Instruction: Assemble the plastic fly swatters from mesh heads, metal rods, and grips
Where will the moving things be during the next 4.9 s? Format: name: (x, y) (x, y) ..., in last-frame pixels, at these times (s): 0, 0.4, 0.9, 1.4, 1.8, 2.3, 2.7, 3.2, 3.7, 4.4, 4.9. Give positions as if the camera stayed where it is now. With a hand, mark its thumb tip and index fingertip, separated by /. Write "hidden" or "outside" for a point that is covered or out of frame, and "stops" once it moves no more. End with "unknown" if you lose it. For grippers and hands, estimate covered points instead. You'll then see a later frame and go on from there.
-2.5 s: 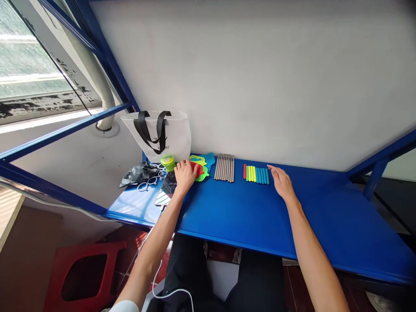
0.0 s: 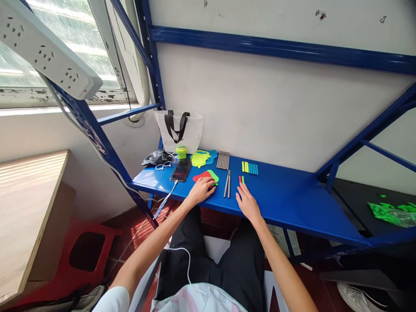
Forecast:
metal rod: (226, 184) (226, 184) (226, 184) (226, 184) (226, 184) (226, 184) (226, 184) (226, 181) (226, 175) (203, 176) (203, 177)
red plastic grip: (240, 179) (241, 184) (241, 184) (241, 184) (241, 184) (241, 184) (241, 184) (241, 184) (244, 185) (234, 186) (228, 190)
left hand: (215, 185)/(218, 183) (204, 180)/(207, 181) (201, 182)/(201, 177) (201, 181)/(201, 178) (202, 181)/(202, 179) (202, 183)/(202, 178) (205, 180)/(207, 176) (225, 193)/(226, 192) (226, 180)/(224, 184) (207, 175)/(206, 180) (209, 176)/(208, 180)
right hand: (236, 191)/(234, 183) (247, 191)/(244, 183) (253, 193)/(250, 188) (254, 193)/(250, 191) (254, 193)/(250, 191) (253, 193)/(250, 191) (243, 195)/(239, 187) (239, 196)/(237, 190) (242, 193)/(242, 187) (242, 191)/(240, 191) (235, 195)/(234, 194)

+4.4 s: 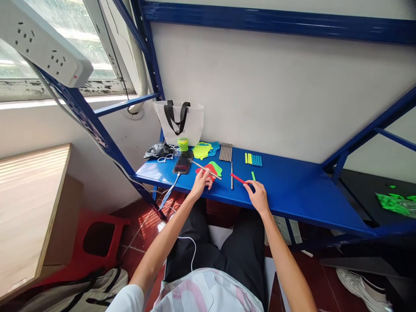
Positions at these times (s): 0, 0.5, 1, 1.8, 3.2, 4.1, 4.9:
metal rod: (206, 169) (205, 170) (203, 175) (209, 175) (242, 169) (235, 168) (235, 168)
metal rod: (232, 175) (232, 175) (232, 175) (232, 175) (232, 174) (221, 166) (210, 172)
red plastic grip: (238, 179) (231, 183) (232, 181) (235, 184) (243, 182) (225, 178) (225, 178)
green plastic grip: (254, 176) (254, 176) (254, 176) (254, 176) (254, 176) (251, 182) (233, 185)
left hand: (210, 168)/(209, 173) (212, 170)/(211, 173) (215, 173)/(213, 176) (217, 177)/(217, 179) (229, 191)/(235, 184) (221, 176)/(216, 182) (216, 173)/(214, 174)
right hand: (245, 184)/(244, 184) (239, 188)/(237, 187) (238, 188)/(237, 189) (242, 186)/(241, 185) (236, 185)/(239, 194) (252, 184)/(250, 178) (239, 187)/(238, 186)

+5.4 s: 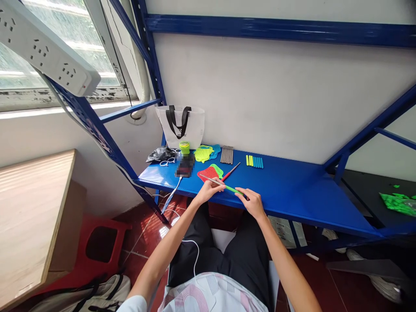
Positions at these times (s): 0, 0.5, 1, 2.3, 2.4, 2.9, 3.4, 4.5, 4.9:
metal rod: (213, 181) (231, 172) (238, 170) stops
red plastic grip: (226, 177) (226, 177) (227, 181) (226, 184) (226, 184) (226, 184) (226, 184) (237, 186) (243, 180)
green plastic grip: (232, 190) (236, 186) (238, 181) (235, 188) stops
left hand: (226, 186)/(223, 185) (225, 184)/(225, 183) (228, 190)/(229, 191) (213, 180)/(216, 180) (213, 180)/(216, 180) (213, 180)/(216, 180) (213, 180)/(215, 179) (215, 181)/(209, 170) (205, 173)/(200, 163)
right hand: (236, 194)/(234, 190) (237, 190)/(239, 198) (238, 182)/(240, 190) (249, 189)/(247, 184) (249, 189)/(247, 184) (249, 189)/(247, 184) (247, 189)/(244, 183) (234, 189)/(236, 189) (247, 185)/(246, 188)

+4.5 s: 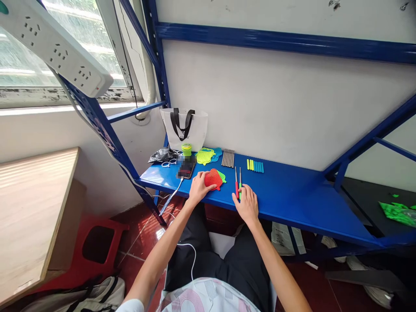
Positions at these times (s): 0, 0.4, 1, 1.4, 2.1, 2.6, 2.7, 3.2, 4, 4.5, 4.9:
red mesh swatter head: (213, 179) (205, 173) (207, 169) (208, 167) (209, 170) (211, 171) (212, 170) (220, 174) (228, 180) (214, 169) (214, 168)
metal rod: (236, 175) (238, 173) (252, 163) (251, 169) (235, 185) (235, 185) (235, 184) (239, 186) (243, 194) (231, 186) (229, 186)
red plastic grip: (237, 190) (244, 184) (260, 181) (257, 189) (251, 194) (252, 195) (252, 195) (273, 207) (257, 200) (245, 196) (240, 199)
left hand: (216, 184)/(210, 172) (207, 176)/(201, 165) (206, 172)/(201, 172) (207, 172)/(202, 170) (207, 172)/(202, 167) (209, 174)/(204, 165) (210, 174)/(204, 164) (218, 178)/(213, 165) (225, 183)/(222, 167) (211, 172)/(209, 161) (214, 174)/(209, 162)
right hand: (235, 193)/(237, 193) (248, 188)/(247, 192) (263, 184)/(264, 187) (255, 186)/(253, 181) (245, 193)/(244, 194) (245, 193)/(243, 193) (245, 192)/(243, 191) (244, 190)/(242, 185) (239, 191)/(237, 196) (238, 194)/(235, 193) (237, 197)/(243, 207)

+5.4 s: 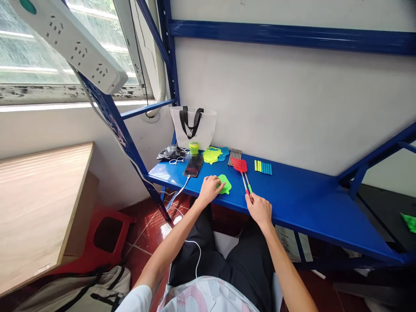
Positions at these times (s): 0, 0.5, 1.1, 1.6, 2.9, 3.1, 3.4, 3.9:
green mesh swatter head: (223, 184) (217, 184) (215, 182) (221, 174) (229, 178) (230, 180) stops
metal rod: (246, 178) (246, 174) (246, 177) (244, 181) (243, 190) (243, 191) (245, 192) (248, 199)
green plastic grip: (250, 188) (252, 188) (253, 189) hidden (278, 217) (278, 217) (285, 216) (278, 221)
left hand: (225, 183)/(222, 186) (218, 186)/(211, 175) (217, 184)/(208, 176) (220, 175)/(214, 172) (225, 180)/(222, 175) (226, 181)/(224, 176) (228, 184)/(226, 177) (227, 184)/(226, 183)
right hand: (247, 193)/(248, 203) (235, 184)/(237, 190) (253, 193)/(250, 192) (252, 193)/(250, 188) (245, 193)/(243, 191) (244, 193)/(242, 191) (246, 194)/(242, 191) (243, 195)/(238, 194)

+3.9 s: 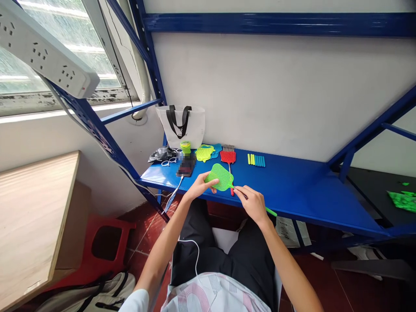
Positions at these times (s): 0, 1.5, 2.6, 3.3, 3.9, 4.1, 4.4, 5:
green mesh swatter head: (221, 178) (235, 159) stops
metal rod: (242, 193) (241, 176) (236, 172) stops
green plastic grip: (271, 211) (246, 198) (239, 190) stops
left hand: (220, 181)/(219, 180) (230, 191)/(232, 180) (212, 179)/(213, 176) stops
right hand: (237, 190)/(233, 190) (242, 185)/(245, 194) (251, 186)/(248, 181) stops

